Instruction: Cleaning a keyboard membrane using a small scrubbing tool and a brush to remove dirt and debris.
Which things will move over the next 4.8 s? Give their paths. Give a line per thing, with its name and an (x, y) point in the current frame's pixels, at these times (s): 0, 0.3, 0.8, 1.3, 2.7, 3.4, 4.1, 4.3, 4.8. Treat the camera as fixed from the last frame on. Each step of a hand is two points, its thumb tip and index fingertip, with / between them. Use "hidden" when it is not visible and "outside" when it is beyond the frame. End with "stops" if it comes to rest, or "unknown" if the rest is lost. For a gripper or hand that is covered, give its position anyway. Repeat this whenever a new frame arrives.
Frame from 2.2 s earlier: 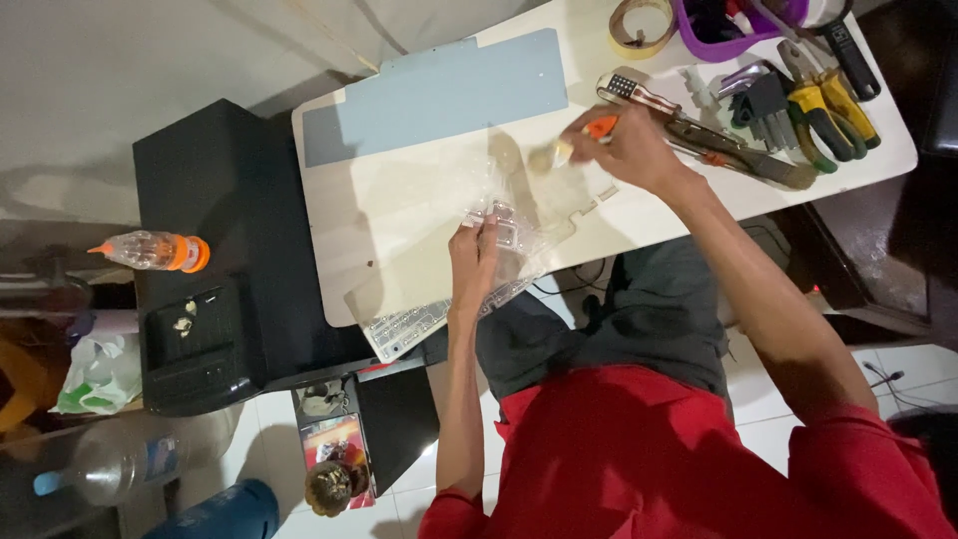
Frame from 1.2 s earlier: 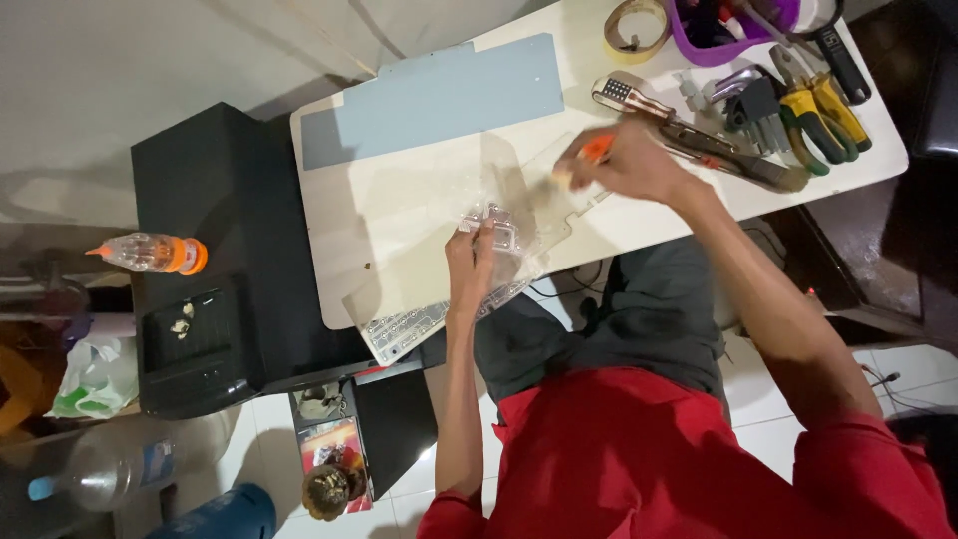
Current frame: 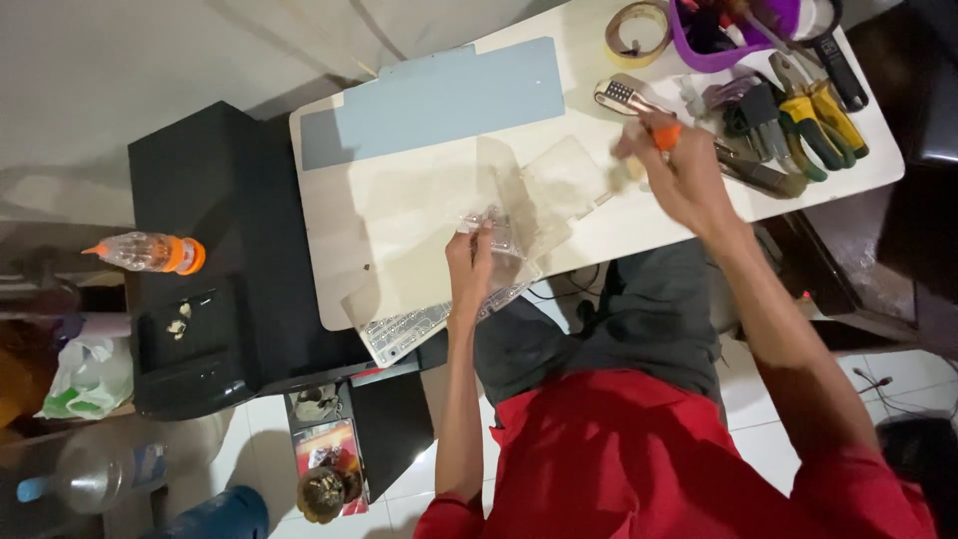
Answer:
paintbrush with orange-tipped handle: (647, 153) (641, 212) (614, 191) (586, 209) (616, 150) (573, 232) (602, 214) (609, 214) (647, 218)
transparent keyboard membrane: (486, 252) (496, 245) (477, 239) (470, 300) (507, 187) (500, 192) (506, 190) stops
left hand: (488, 227)/(495, 258) (488, 237)/(493, 275) (491, 268)/(514, 299) (414, 265)/(479, 214) (521, 198)/(528, 217) (530, 195)/(537, 202) (542, 198)/(546, 206) (531, 203)/(534, 214) (532, 198)/(543, 179)
right hand: (624, 132)/(622, 148) (602, 207)/(625, 202) (541, 177)/(551, 167) (495, 237)/(476, 233) (590, 134)/(600, 138) (577, 258)/(559, 241) (607, 239)/(595, 235) (615, 227)/(603, 225) (644, 229)/(638, 227)

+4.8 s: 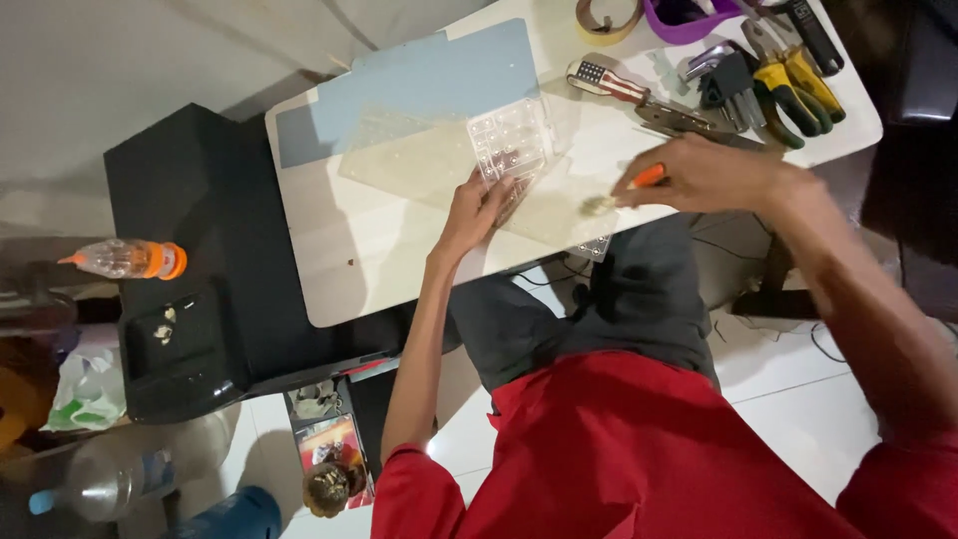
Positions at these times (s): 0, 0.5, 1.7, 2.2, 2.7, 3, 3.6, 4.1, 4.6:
paintbrush with orange-tipped handle: (623, 193) (641, 191) (626, 246) (533, 273) (545, 270) (616, 245) (594, 222) (591, 220) (596, 210)
transparent keyboard membrane: (485, 172) (485, 172) (487, 174) (487, 174) (484, 172) (486, 173) (479, 175) (475, 179) (473, 207)
left hand: (509, 181)/(520, 161) (513, 179)/(520, 184) (509, 181)/(521, 165) (510, 177)/(510, 189) (511, 176)/(512, 195) (515, 170)/(515, 194) (507, 225)/(499, 205) (496, 222)/(494, 201) (473, 222)/(469, 228)
right hand: (619, 204)/(615, 203) (637, 203)/(637, 202) (630, 258)/(635, 266) (535, 285)/(519, 272) (532, 271)/(532, 265) (545, 261)/(551, 232) (537, 237)/(532, 224) (542, 229)/(532, 221) (551, 222)/(533, 222)

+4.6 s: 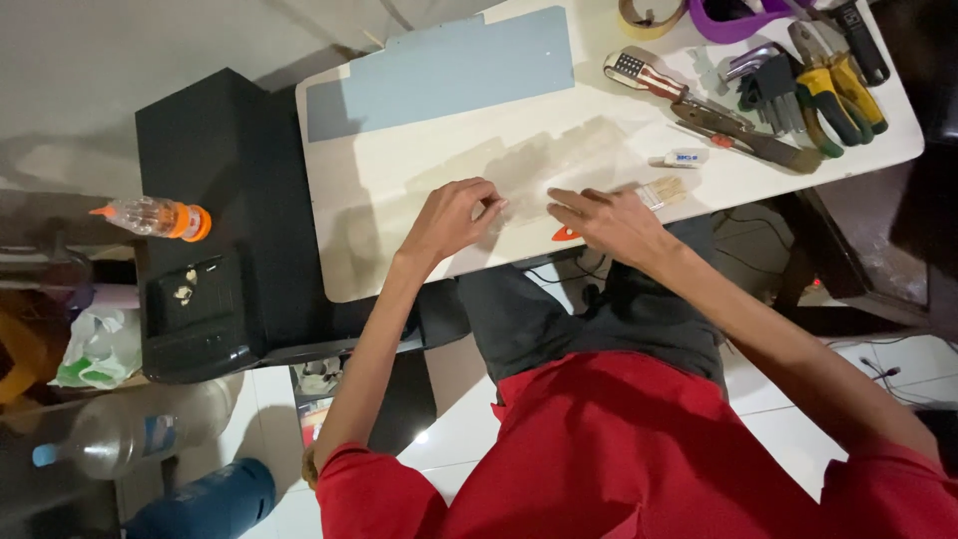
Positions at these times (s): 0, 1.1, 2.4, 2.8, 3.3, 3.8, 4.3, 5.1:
paintbrush with orange-tipped handle: (626, 205) (517, 264) (582, 214) (614, 168) (558, 238) (548, 238) (595, 183) (604, 168)
left hand: (501, 207)/(495, 213) (524, 176)/(522, 186) (525, 173)/(538, 169) (535, 178)/(538, 177) (539, 171)/(543, 176) (539, 168)/(540, 180) (531, 173)/(534, 182) (559, 205)/(555, 170)
right hand: (579, 214)/(560, 212) (517, 275)/(503, 260) (569, 222)/(566, 211) (612, 177)/(603, 176) (555, 251)/(550, 247) (545, 260)/(539, 246) (593, 204)/(583, 191) (603, 173)/(601, 165)

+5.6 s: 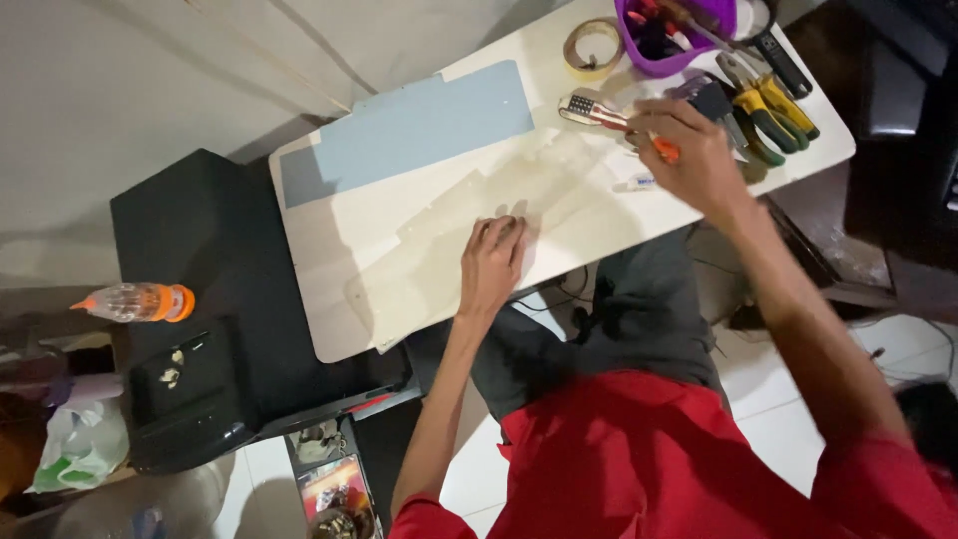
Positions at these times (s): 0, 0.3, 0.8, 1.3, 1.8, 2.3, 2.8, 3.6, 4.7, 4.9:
transparent keyboard membrane: (488, 234) (491, 238) (457, 207) (369, 146) (456, 175) (504, 188) (456, 183) (477, 222) (493, 222) (491, 223)
left hand: (518, 236)/(523, 222) (506, 229)/(506, 220) (450, 203)/(456, 194) (323, 173)/(340, 165) (440, 215)/(439, 206) (465, 234)/(465, 224) (433, 254)/(432, 250) (495, 244)/(488, 221) (452, 261)/(449, 249) (452, 257)/(448, 246)
right hand: (644, 134)/(628, 120) (652, 155)/(638, 140) (623, 183)/(622, 182) (625, 170)/(611, 163) (537, 114)/(520, 70) (578, 122)/(592, 142) (556, 133)/(552, 145) (506, 173)/(539, 186) (583, 189)/(578, 192) (581, 190)/(574, 194)

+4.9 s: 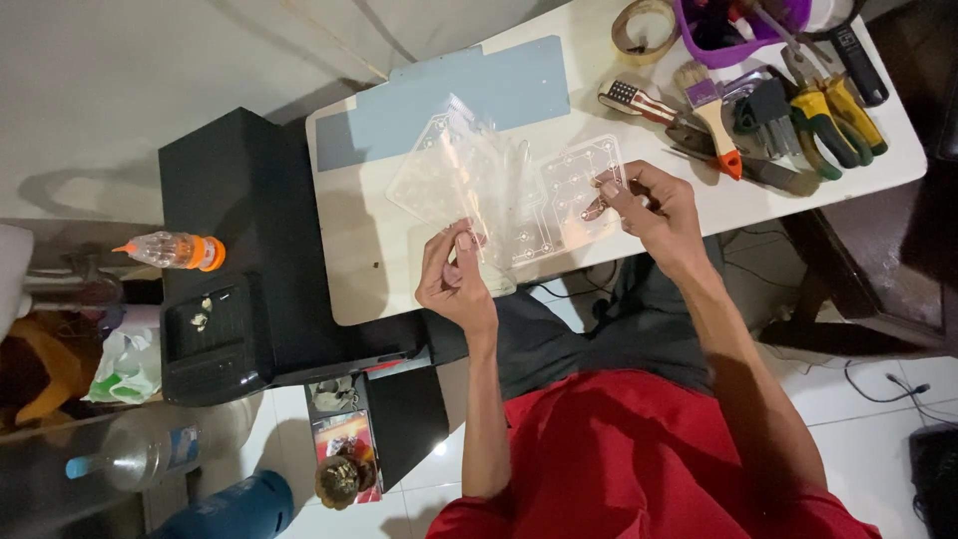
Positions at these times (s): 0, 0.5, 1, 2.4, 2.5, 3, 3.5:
transparent keyboard membrane: (506, 207) (530, 219) (524, 205) (493, 203) (493, 205) (487, 206) (484, 204)
left hand: (463, 236)/(459, 225) (504, 223)/(462, 196) (523, 217)/(526, 192) (509, 204)/(486, 187) (497, 202)/(501, 189) (534, 228)/(545, 210) (520, 232)/(538, 221)
right hand: (603, 182)/(596, 185) (633, 193)/(648, 163) (615, 212)/(613, 197) (587, 237)/(591, 221) (580, 244)/(586, 227) (593, 226)/(581, 215) (638, 130)/(639, 112)

